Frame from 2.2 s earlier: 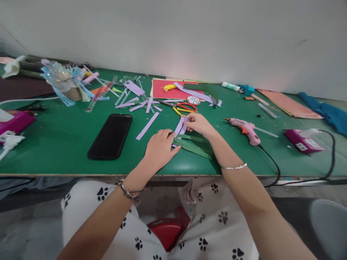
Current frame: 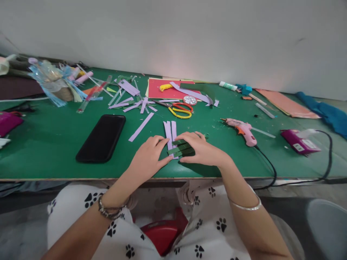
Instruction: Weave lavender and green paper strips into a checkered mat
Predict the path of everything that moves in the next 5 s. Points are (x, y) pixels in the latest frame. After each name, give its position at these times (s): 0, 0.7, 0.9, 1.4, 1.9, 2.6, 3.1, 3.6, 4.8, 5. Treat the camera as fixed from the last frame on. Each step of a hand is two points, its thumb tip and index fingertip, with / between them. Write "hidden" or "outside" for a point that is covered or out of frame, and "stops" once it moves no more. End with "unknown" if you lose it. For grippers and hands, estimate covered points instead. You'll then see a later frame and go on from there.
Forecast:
lavender paper strip: (169, 136) (173, 130) (174, 130) (173, 131) (170, 133) stops
left hand: (171, 155)/(170, 143) (179, 154)/(178, 138) (177, 153)/(178, 138) (178, 153)/(178, 140) (180, 158)/(178, 141) (176, 157)/(177, 139) unknown
right hand: (179, 160)/(173, 144) (182, 145)/(176, 142) (181, 144)/(178, 143) (182, 143)/(181, 145) (178, 143)/(181, 147) (177, 143)/(182, 151) (177, 146)/(179, 152) (180, 148)/(185, 153) (176, 159)/(174, 150) (177, 159)/(174, 150)

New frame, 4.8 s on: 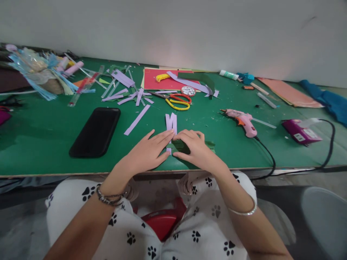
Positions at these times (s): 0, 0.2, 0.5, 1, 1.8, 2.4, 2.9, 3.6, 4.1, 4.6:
left hand: (170, 151)/(176, 137) (169, 151)/(177, 136) (169, 149)/(169, 131) (169, 150)/(175, 137) (170, 149)/(174, 138) (169, 150)/(175, 138) (170, 150)/(175, 138) (169, 154)/(167, 137) (172, 163)/(166, 142) (174, 161)/(168, 137)
right hand: (174, 152)/(172, 143) (174, 152)/(172, 143) (176, 150)/(175, 144) (180, 132)/(174, 134) (166, 125)/(166, 123) (168, 121)/(173, 123) (166, 121)/(172, 122) (175, 151)/(173, 144) (172, 152)/(169, 144) (183, 148)/(183, 145)

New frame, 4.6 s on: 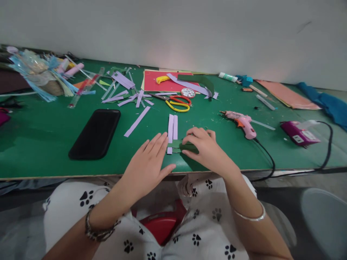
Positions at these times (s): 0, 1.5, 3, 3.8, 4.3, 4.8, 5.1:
left hand: (174, 163)/(169, 139) (173, 151)/(178, 140) (171, 150)/(170, 145) (170, 144)/(169, 143) (170, 145)/(172, 139) (170, 146)/(171, 140) (169, 148)/(171, 142)
right hand: (183, 149)/(184, 147) (183, 148)/(185, 154) (181, 147)/(186, 151) (187, 144)/(191, 146) (174, 146)/(175, 142) (186, 142)/(185, 136) (183, 137)/(177, 134)

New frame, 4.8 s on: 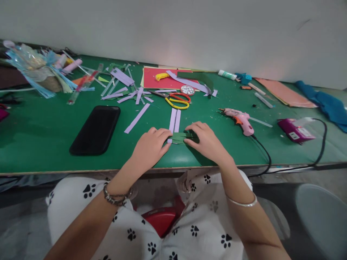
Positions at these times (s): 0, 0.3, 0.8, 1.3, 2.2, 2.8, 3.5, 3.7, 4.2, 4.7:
lavender paper strip: (172, 124) (170, 125) (165, 128) stops
lavender paper strip: (177, 121) (177, 121) (168, 124) (169, 122) (172, 123) stops
left hand: (169, 142)/(171, 136) (169, 145)/(171, 138) (170, 149)/(168, 142) (171, 147)/(169, 139) (169, 148)/(168, 137) (170, 148)/(168, 140) (170, 148)/(166, 146) (168, 144)/(166, 145) stops
right hand: (186, 139)/(184, 133) (182, 133)/(177, 131) (179, 132)/(173, 133) (181, 138)/(168, 137) (180, 140)/(177, 142) (178, 141)/(181, 142) (178, 138)/(182, 142) (179, 138)/(181, 142) (181, 138)/(180, 143) (183, 139)/(184, 144)

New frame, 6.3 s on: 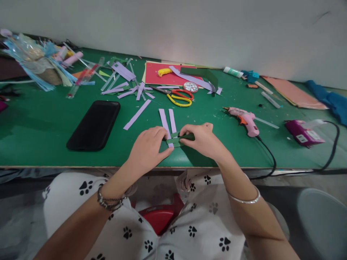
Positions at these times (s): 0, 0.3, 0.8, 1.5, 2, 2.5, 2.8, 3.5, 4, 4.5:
left hand: (170, 146)/(167, 142) (171, 146)/(168, 143) (170, 145)/(168, 142) (170, 146)/(168, 143) (170, 146)/(167, 142) (170, 146)/(166, 144) (171, 146)/(167, 144) (168, 154)/(169, 144) (165, 155)/(169, 145) (171, 145)/(168, 143)
right hand: (180, 140)/(181, 139) (181, 136)/(179, 137) (183, 136)/(180, 138) (181, 131)/(175, 131) (177, 131)/(174, 133) (173, 128)/(174, 133) (173, 128)/(175, 133) (178, 145)/(175, 138) (180, 144)/(177, 140) (182, 136)/(177, 138)

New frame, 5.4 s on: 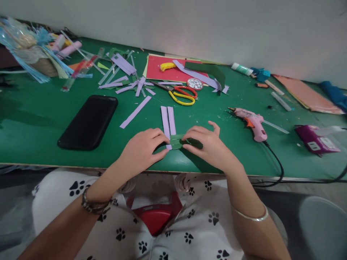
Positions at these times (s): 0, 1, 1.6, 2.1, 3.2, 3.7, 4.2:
left hand: (169, 148)/(168, 145) (169, 148)/(171, 138) (169, 148)/(170, 140) (169, 149)/(170, 140) (168, 148)/(170, 137) (169, 148)/(166, 144) (166, 142)/(164, 147)
right hand: (184, 143)/(182, 145) (183, 143)/(181, 143) (186, 142)/(185, 144) (189, 136)/(187, 141) (177, 138)/(172, 141) (177, 140)/(172, 142) (180, 139)/(176, 143)

